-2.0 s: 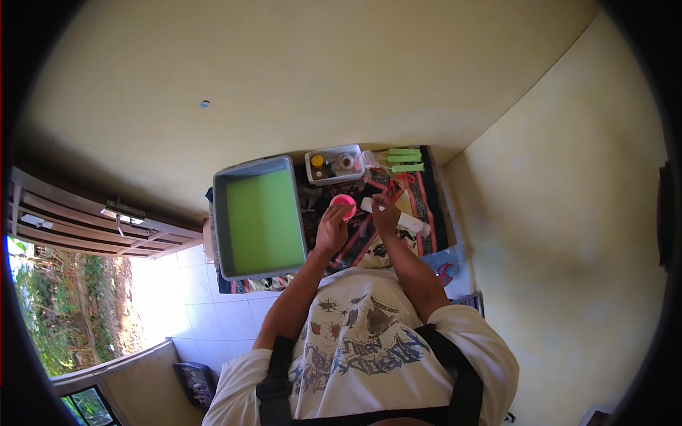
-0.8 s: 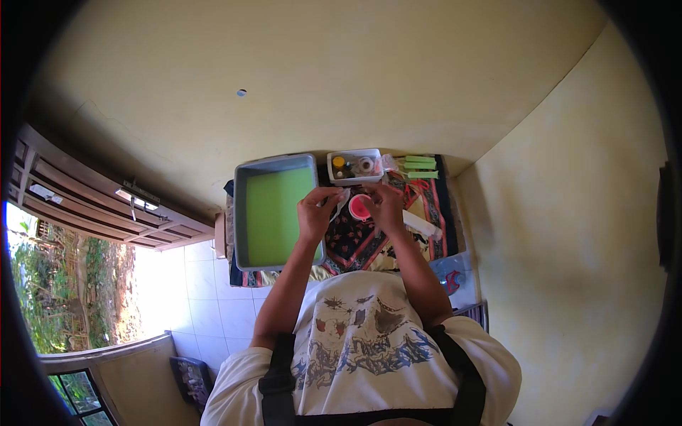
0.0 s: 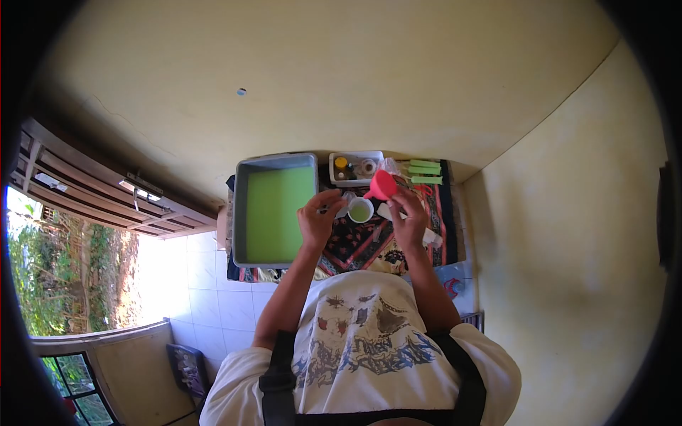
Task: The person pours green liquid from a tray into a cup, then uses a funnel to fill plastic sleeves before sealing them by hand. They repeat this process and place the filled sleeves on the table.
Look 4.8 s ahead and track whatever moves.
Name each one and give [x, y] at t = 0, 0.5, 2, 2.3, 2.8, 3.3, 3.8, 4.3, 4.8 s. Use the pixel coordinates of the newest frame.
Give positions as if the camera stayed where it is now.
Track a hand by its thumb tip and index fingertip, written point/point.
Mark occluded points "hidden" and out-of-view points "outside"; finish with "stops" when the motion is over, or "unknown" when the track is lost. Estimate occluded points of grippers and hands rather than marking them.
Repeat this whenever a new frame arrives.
pink plastic funnel: [383, 186] [379, 170] [351, 187] [345, 184] [323, 186] [323, 190] [330, 176] [333, 170] [332, 168]
translucent white plastic cup: [360, 210] [360, 210] [360, 210] [360, 210] [360, 210] [363, 202] [380, 159] [354, 153] [346, 152]
clear plastic sleeve: [343, 208] [352, 208] hidden hidden [335, 216] [330, 218] hidden hidden hidden
left hand: [342, 202]/[336, 192] [348, 198]/[343, 186] [348, 204]/[327, 180] [346, 201]/[339, 180] [325, 203]/[314, 185] [326, 206]/[315, 187] [329, 195]/[318, 169] [331, 190]/[322, 164] [330, 186]/[322, 160]
right hand: [391, 201]/[393, 195] [397, 187]/[399, 177] [367, 207]/[366, 198] [360, 205]/[358, 195] [360, 219]/[377, 185] [357, 214]/[377, 185] [373, 179]/[411, 124] [368, 174]/[353, 123] [369, 169]/[338, 127]

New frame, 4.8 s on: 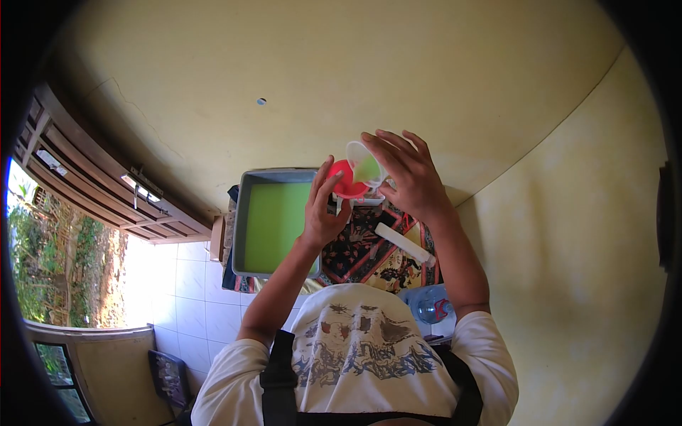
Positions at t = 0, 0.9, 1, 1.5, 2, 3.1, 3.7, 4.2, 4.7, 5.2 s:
pink plastic funnel: [347, 180] [338, 183] [334, 185] [325, 188] [244, 199] [214, 203] [240, 192] [319, 183] [356, 177] [345, 174]
translucent white plastic cup: [368, 164] [362, 158] [358, 159] [353, 166] [291, 203] [278, 224] [285, 189] [347, 152] [382, 151] [366, 148]
clear plastic sleeve: hidden hidden hidden hidden [258, 223] hidden hidden hidden [358, 213] [346, 213]
left hand: [344, 197]/[342, 171] [334, 199]/[329, 174] [331, 200]/[326, 176] [324, 206]/[315, 179] [251, 217]/[230, 195] [217, 219]/[200, 197] [241, 208]/[225, 184] [317, 203]/[303, 172] [350, 196]/[343, 163] [339, 193]/[331, 159]
right hand: [384, 181]/[365, 140] [358, 176]/[343, 151] [355, 178]/[339, 153] [363, 183]/[361, 137] [295, 214]/[293, 186] [284, 230]/[276, 212] [283, 206]/[295, 172] [352, 173]/[359, 128] [392, 169]/[390, 125] [382, 167]/[375, 124]

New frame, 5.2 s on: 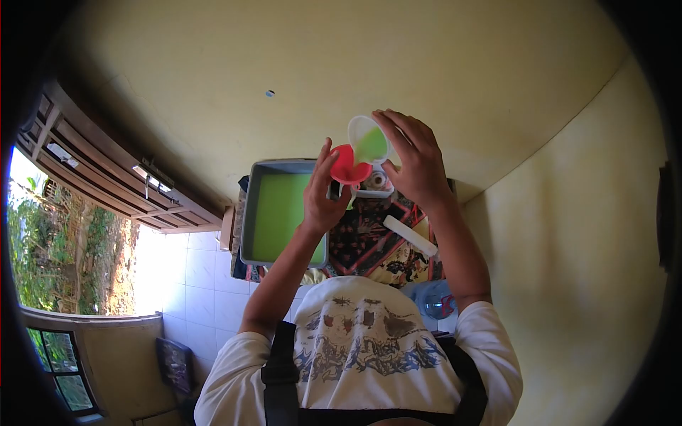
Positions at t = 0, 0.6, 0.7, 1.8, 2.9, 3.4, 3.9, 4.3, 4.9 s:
pink plastic funnel: [350, 165] [341, 163] [341, 162] [340, 178] [386, 175] [361, 219] [368, 219] [375, 218] [388, 217]
translucent white plastic cup: [369, 140] [360, 138] [359, 138] [359, 219] [359, 220] [359, 220] hidden hidden hidden
clear plastic sleeve: [350, 203] [340, 204] [340, 204] [341, 209] [348, 212] [341, 211] [356, 223] [378, 226] [420, 230]
left hand: [344, 184]/[335, 150] [336, 183]/[328, 147] [336, 183]/[328, 146] [339, 197]/[319, 164] [352, 197]/[328, 162] [343, 200]/[336, 179] [364, 210]/[360, 197] [377, 217]/[382, 202] [415, 226]/[420, 220]
right hand: [385, 159]/[377, 115] [377, 157]/[366, 112] [375, 157]/[366, 112] [361, 231]/[371, 212] [379, 187]/[400, 159] [354, 232]/[366, 205] [360, 219]/[364, 211] [377, 211]/[379, 207] [430, 217]/[425, 220]

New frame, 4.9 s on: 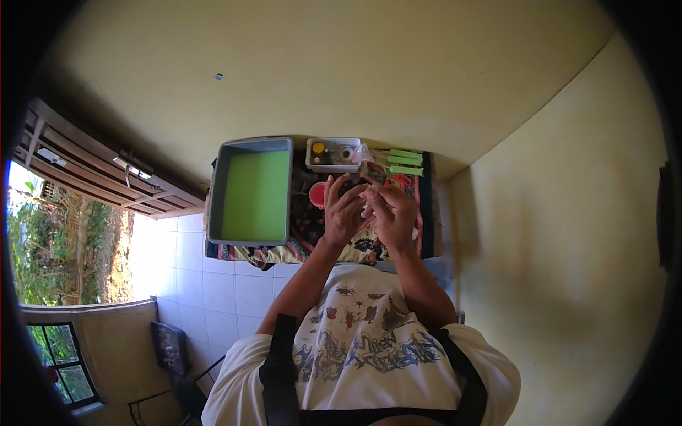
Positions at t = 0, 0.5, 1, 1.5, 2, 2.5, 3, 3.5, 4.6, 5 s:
clear plastic sleeve: [364, 204] [365, 202] [375, 178] [371, 200] [373, 194] [378, 200] [377, 192] [378, 186] [362, 178] [363, 183]
left hand: [364, 201]/[368, 194] [351, 191]/[357, 194] [367, 195]/[362, 202] [364, 180]/[363, 170] [375, 182]/[377, 176] [372, 183]/[363, 169] [372, 189]/[366, 180] [371, 178]/[372, 167] [360, 167]/[358, 166] [366, 169]/[366, 166]
right hand: [369, 190]/[365, 193] [363, 185]/[358, 181] [381, 190]/[380, 182] [372, 176]/[369, 170] [383, 171]/[381, 163] [376, 188]/[377, 177] [378, 190]/[396, 183] [379, 177]/[392, 171] [370, 167]/[373, 165] [374, 164]/[376, 164]

